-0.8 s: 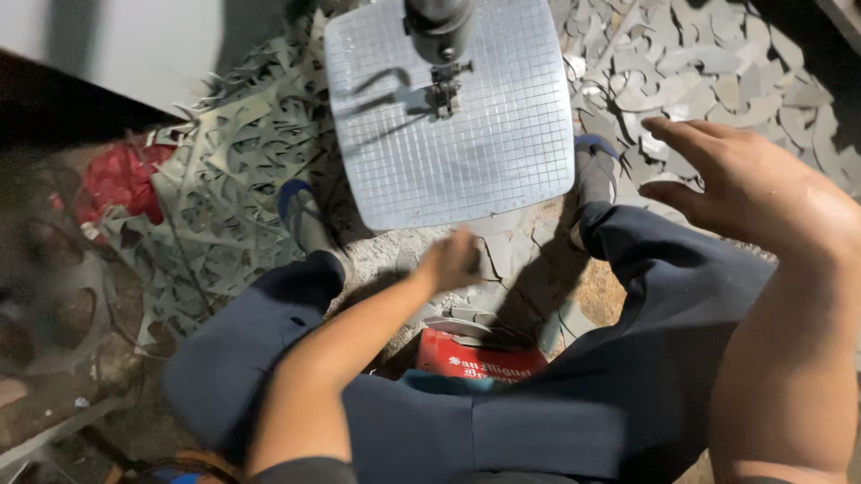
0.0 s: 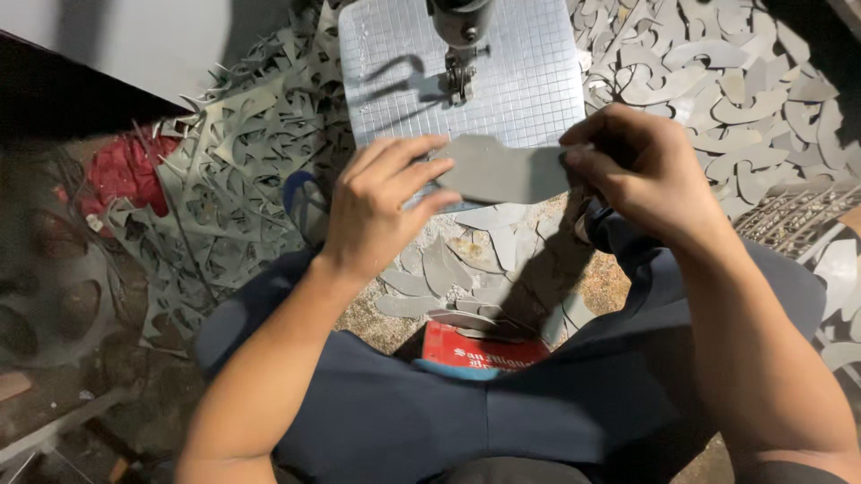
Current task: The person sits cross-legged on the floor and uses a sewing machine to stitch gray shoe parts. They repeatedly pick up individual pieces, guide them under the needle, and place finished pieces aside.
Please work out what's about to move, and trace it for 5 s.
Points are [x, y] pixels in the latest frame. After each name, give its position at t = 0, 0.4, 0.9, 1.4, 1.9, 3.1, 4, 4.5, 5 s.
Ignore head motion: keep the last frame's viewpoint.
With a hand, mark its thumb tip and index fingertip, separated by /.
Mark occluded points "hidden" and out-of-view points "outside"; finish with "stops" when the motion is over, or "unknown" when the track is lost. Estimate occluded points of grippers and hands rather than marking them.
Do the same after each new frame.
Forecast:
gray curved shoe piece: [500, 169] [486, 149] [483, 136] [484, 135] [484, 135] [484, 132] [481, 132] [479, 130] [475, 126]
left hand: [452, 197]/[446, 157] [450, 175]/[451, 136] [459, 164]/[458, 117] [461, 162]/[460, 116] [460, 160]/[459, 113] [458, 151]/[446, 112] [449, 138]/[433, 103] [440, 131]/[436, 97] [437, 125]/[433, 80]
right hand: [570, 157]/[567, 146] [530, 195]/[515, 137] [524, 181]/[513, 124] [527, 175]/[512, 120] [526, 175]/[514, 117] [524, 175]/[518, 113] [512, 176]/[524, 116] [501, 179]/[527, 128] [491, 175]/[522, 126]

